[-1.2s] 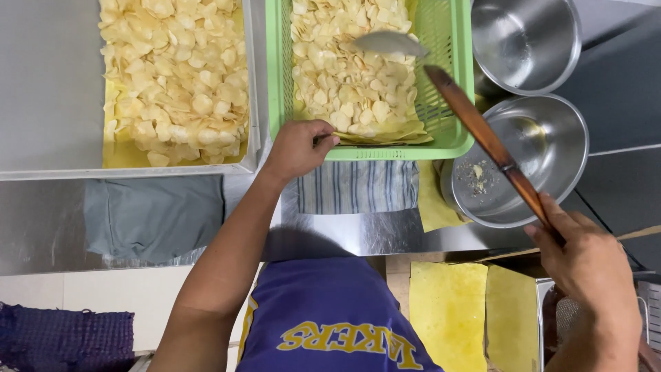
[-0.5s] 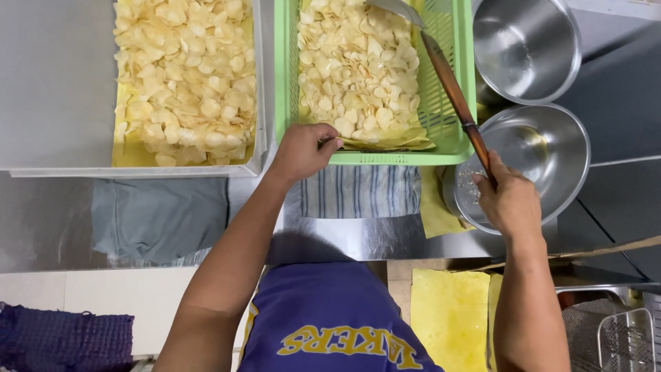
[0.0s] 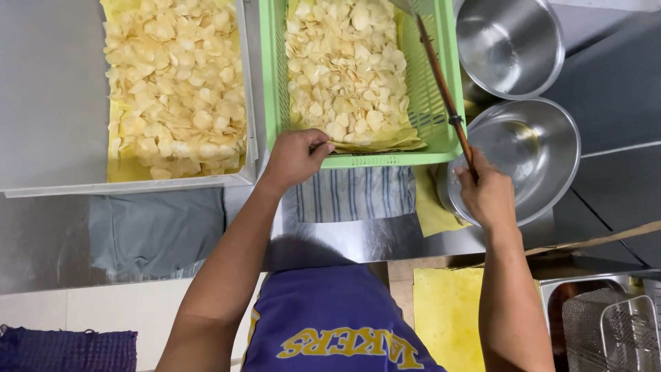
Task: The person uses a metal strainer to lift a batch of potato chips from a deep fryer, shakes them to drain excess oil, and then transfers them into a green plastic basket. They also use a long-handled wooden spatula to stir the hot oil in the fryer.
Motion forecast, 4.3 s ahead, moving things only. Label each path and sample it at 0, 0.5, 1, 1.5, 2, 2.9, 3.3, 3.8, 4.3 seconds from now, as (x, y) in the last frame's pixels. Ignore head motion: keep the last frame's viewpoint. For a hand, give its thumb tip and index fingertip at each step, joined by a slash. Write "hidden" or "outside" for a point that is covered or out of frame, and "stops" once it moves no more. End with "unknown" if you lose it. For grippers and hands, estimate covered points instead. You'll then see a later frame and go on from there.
long wooden-handled metal skimmer: (439, 79) (443, 90) (522, 145) (502, 151) (503, 153) (503, 153) (503, 153) hidden hidden
left hand: (332, 146)/(331, 142) (333, 146)/(330, 140) (328, 146)/(325, 139) (325, 143)/(321, 139) (336, 161)/(330, 151) (350, 291)/(358, 271) outside outside outside
right hand: (456, 169)/(468, 149) (460, 191)/(469, 172) (492, 225)/(517, 214) (478, 231)/(497, 222) (384, 323)/(393, 306) outside outside outside outside

